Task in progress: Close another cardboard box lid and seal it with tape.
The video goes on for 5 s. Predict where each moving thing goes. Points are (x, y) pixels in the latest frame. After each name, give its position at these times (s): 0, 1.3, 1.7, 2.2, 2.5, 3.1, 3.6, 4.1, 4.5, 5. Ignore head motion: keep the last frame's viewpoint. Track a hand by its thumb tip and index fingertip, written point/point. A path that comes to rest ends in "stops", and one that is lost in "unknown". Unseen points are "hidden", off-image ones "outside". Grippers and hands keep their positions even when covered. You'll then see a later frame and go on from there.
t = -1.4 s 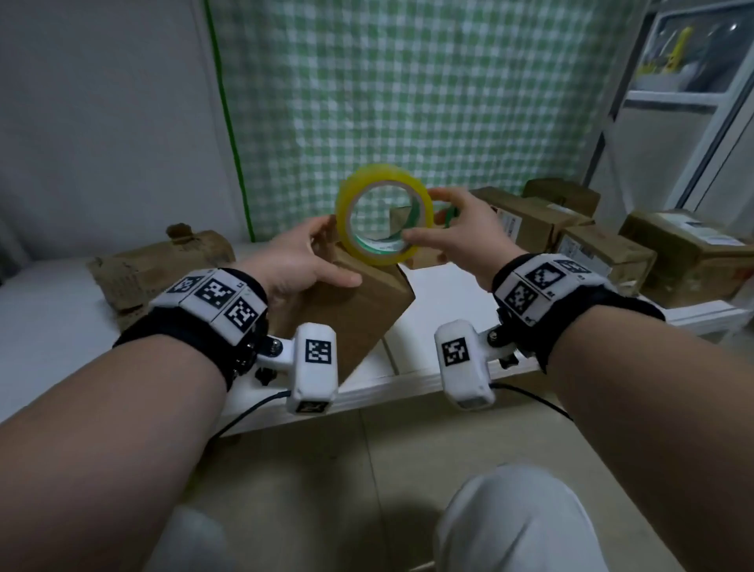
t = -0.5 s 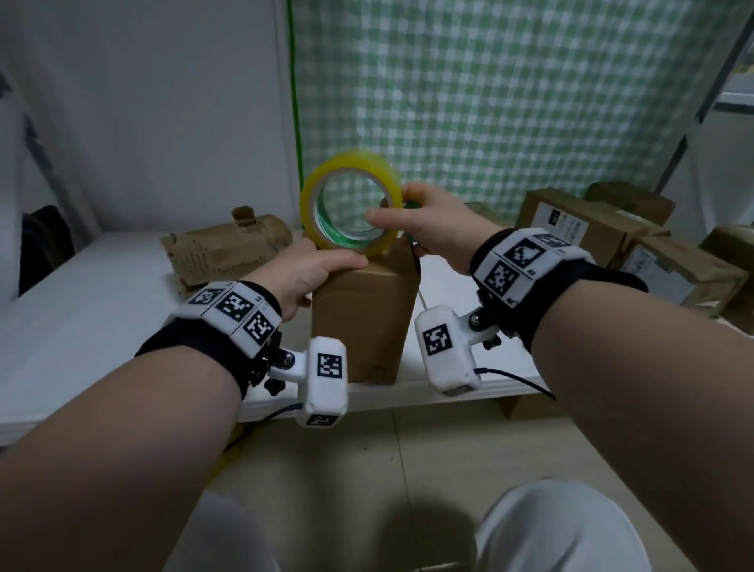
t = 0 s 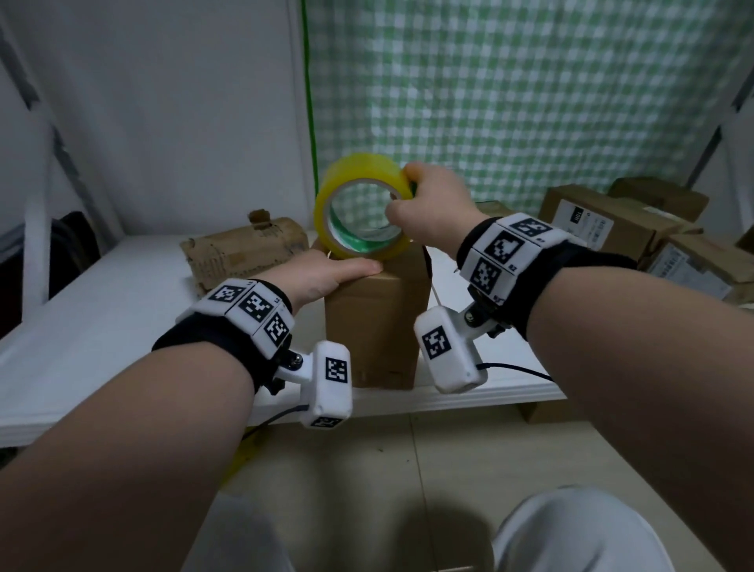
yellow tape roll: (364, 206) (446, 216) (499, 229) (483, 278) (470, 293) (433, 252) (369, 234) (359, 263) (423, 264) (468, 264)
plain oblong cardboard box: (375, 316) (386, 320) (392, 314) (392, 316) (390, 317) (359, 311) (356, 320) (382, 344) (399, 340) (411, 338)
left hand: (380, 258)/(351, 253) (431, 271)/(383, 235) (434, 274)/(387, 240) (432, 271)/(386, 239) (444, 279)/(393, 238) (384, 261)/(381, 210) (323, 280)/(323, 233) (366, 322)/(342, 283) (362, 319)/(348, 293) (369, 315)/(359, 287)
right hand: (395, 202)/(401, 199) (483, 211)/(477, 204) (533, 204)/(521, 200) (518, 271)/(503, 257) (506, 290)/(500, 281) (467, 231)/(458, 223) (383, 204)/(374, 183) (382, 249)/(383, 241) (450, 237)/(427, 217) (490, 234)/(478, 218)

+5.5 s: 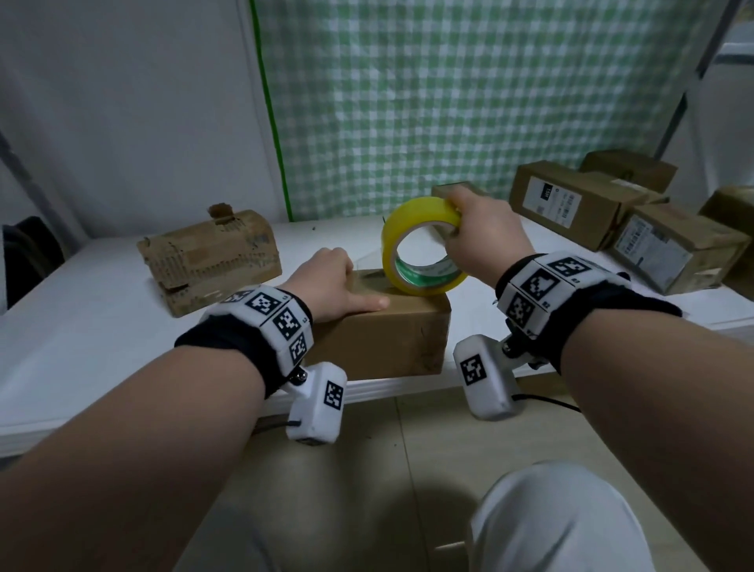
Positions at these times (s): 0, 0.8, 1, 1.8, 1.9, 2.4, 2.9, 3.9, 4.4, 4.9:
yellow tape roll: (424, 245) (445, 235) (491, 251) (489, 299) (486, 303) (468, 317) (467, 319) (400, 350) (405, 387) (399, 421)
plain oblong cardboard box: (379, 326) (380, 323) (381, 321) (382, 322) (381, 322) (366, 310) (366, 309) (335, 294) (342, 298) (346, 295)
small teal cutter: hidden hidden hidden hidden hidden hidden hidden (448, 371) (442, 393) (436, 413)
left hand: (389, 300)/(352, 269) (403, 294)/(356, 277) (404, 294)/(359, 271) (405, 294)/(361, 267) (404, 296)/(362, 267) (360, 282)/(320, 260) (427, 316)/(386, 263) (373, 291)/(385, 278) (368, 297)/(379, 274) (369, 292)/(383, 272)
right hand: (456, 232)/(442, 206) (480, 207)/(462, 192) (509, 216)/(486, 207) (509, 266)/(487, 259) (508, 274)/(488, 264) (493, 284)/(480, 277) (491, 288)/(479, 282) (412, 323)/(406, 339) (389, 344)/(407, 373) (370, 368)/(400, 400)

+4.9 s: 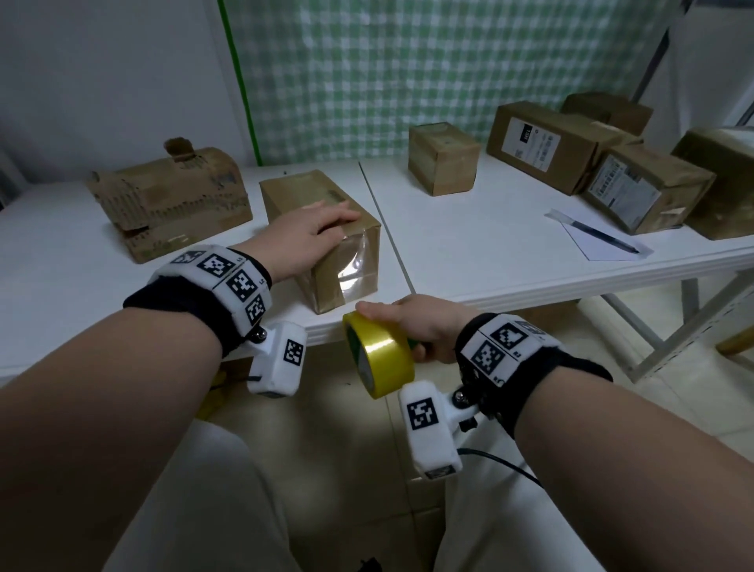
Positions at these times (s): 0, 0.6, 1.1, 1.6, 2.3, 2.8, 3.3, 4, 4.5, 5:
yellow tape roll: (378, 353) (378, 338) (365, 350) (321, 363) (315, 364) (314, 363) (309, 363) (290, 368) (287, 393) (276, 394)
small teal cutter: (413, 344) (416, 327) (403, 333) (395, 321) (338, 276) (313, 279) (309, 285) (353, 282) (346, 291) (342, 293)
left hand: (345, 227)/(359, 207) (366, 257)/(358, 203) (311, 254)/(303, 282) (326, 314)/(331, 314) (325, 310)/(332, 316) (311, 307)/(322, 304) (311, 304)/(321, 301) (305, 308)/(310, 312) (316, 330)/(317, 332) (310, 326)/(315, 328)
right hand: (348, 302)/(378, 334) (363, 290)/(382, 313) (351, 296)/(365, 317) (377, 306)/(367, 307) (332, 280)/(338, 288) (307, 281)/(317, 270) (304, 281)/(312, 276) (347, 284)/(355, 276) (332, 314)/(330, 301) (310, 319)/(307, 311)

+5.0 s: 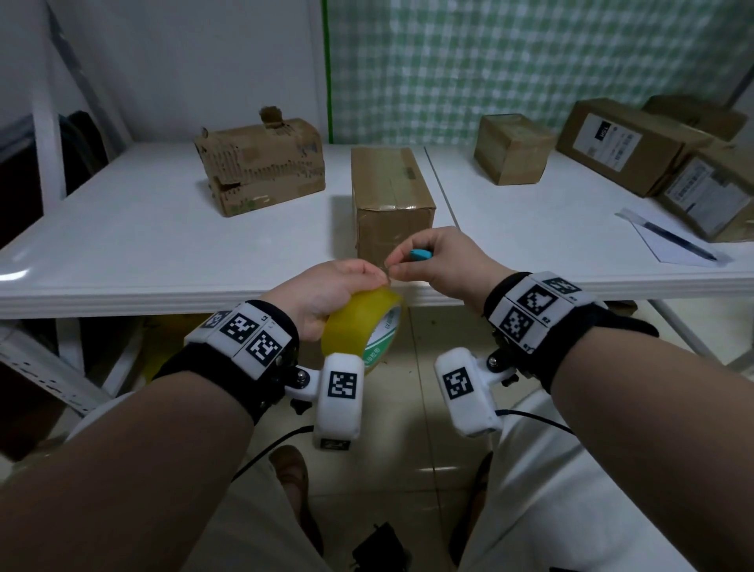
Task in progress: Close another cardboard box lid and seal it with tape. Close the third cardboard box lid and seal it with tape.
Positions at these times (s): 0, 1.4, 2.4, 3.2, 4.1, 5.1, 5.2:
yellow tape roll: (363, 328) (292, 250) (283, 235) stops
plain oblong cardboard box: (391, 204) (388, 209) (387, 210) (390, 207) (433, 198) (480, 140) (479, 138)
small teal cutter: (421, 254) (432, 192) (440, 202) (444, 202) hidden hidden (498, 125)
left hand: (387, 280)/(391, 283) (311, 248)/(295, 218) (405, 237)/(367, 187) (400, 268)/(373, 207) (430, 212)/(410, 183) (439, 164)/(434, 157) (422, 149)/(417, 141)
right hand: (388, 274)/(386, 266) (401, 191)/(404, 183) (415, 193)/(407, 189) (425, 190)/(409, 187) (459, 165)/(476, 182) (467, 137)/(500, 121) (469, 129)/(499, 116)

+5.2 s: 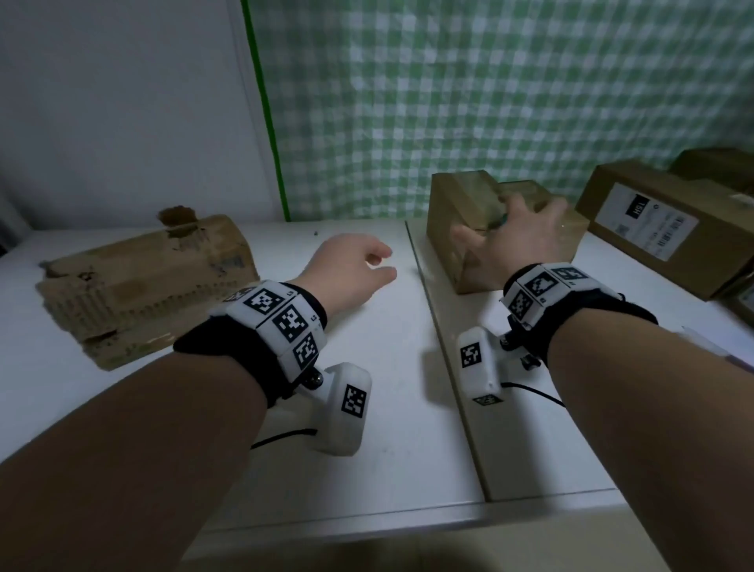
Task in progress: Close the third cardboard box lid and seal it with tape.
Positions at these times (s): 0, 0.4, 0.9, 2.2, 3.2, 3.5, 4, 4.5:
small teal cutter: (500, 219) (419, 261) (415, 309) (499, 383) (462, 383) (456, 380) (429, 365) (427, 361)
torn cardboard box: (150, 287) (156, 272) (204, 268) (390, 411) (380, 454) (382, 443) (391, 435) (391, 432)
left hand: (390, 265)/(385, 247) (232, 268)/(205, 257) (242, 271)/(258, 254) (400, 436)/(394, 357) (369, 403)/(360, 407) (368, 390)/(366, 387) (363, 370)/(372, 375) (362, 364)/(373, 364)
right hand: (459, 226)/(501, 204) (396, 271)/(397, 262) (384, 317)/(382, 305) (431, 375)/(448, 338) (403, 373)/(412, 365) (398, 368)/(395, 360) (377, 376)/(387, 379) (379, 367)/(392, 371)

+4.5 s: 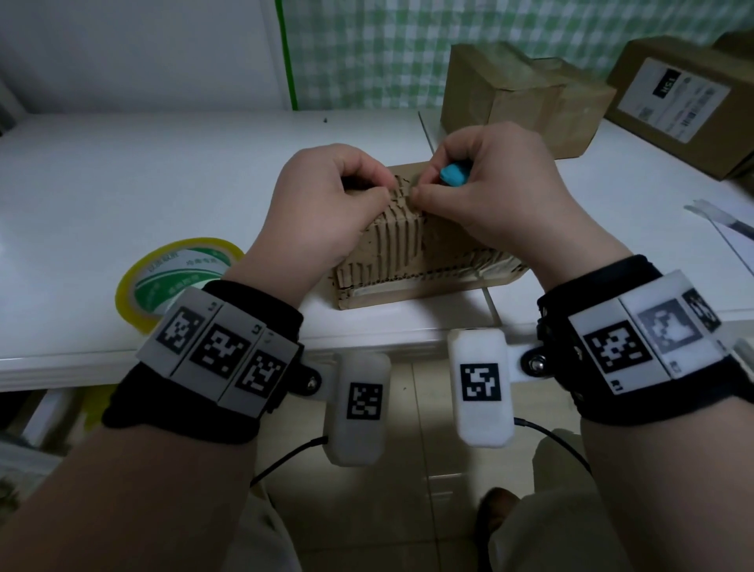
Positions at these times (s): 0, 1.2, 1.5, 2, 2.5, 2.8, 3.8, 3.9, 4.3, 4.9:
yellow tape roll: (179, 283) (179, 283) (179, 283) (179, 283) (179, 283) (179, 283) (179, 283) (179, 283) (179, 283) (196, 309)
small teal cutter: (454, 175) (526, 183) (543, 185) (522, 193) (519, 193) (520, 190) (512, 193) (508, 193) (514, 211) (570, 182)
torn cardboard box: (418, 238) (430, 214) (456, 220) (448, 223) (444, 222) (443, 222) (439, 220) (438, 221) (430, 234) (430, 259)
left hand: (389, 184)/(401, 178) (376, 188)/(375, 141) (450, 154)/(449, 165) (440, 196)/(446, 201) (441, 199)/(445, 190) (446, 201)/(453, 196) (433, 185)/(431, 154) (429, 184)/(427, 155) (411, 199)/(414, 175) (248, 296)/(225, 289)
right hand: (406, 184)/(419, 187) (540, 162)/(521, 176) (502, 191)/(484, 178) (471, 213)/(480, 210) (460, 222)/(480, 206) (465, 214)/(483, 212) (463, 191)/(490, 200) (461, 187)/(482, 198) (473, 194)/(477, 217) (513, 168)/(511, 203)

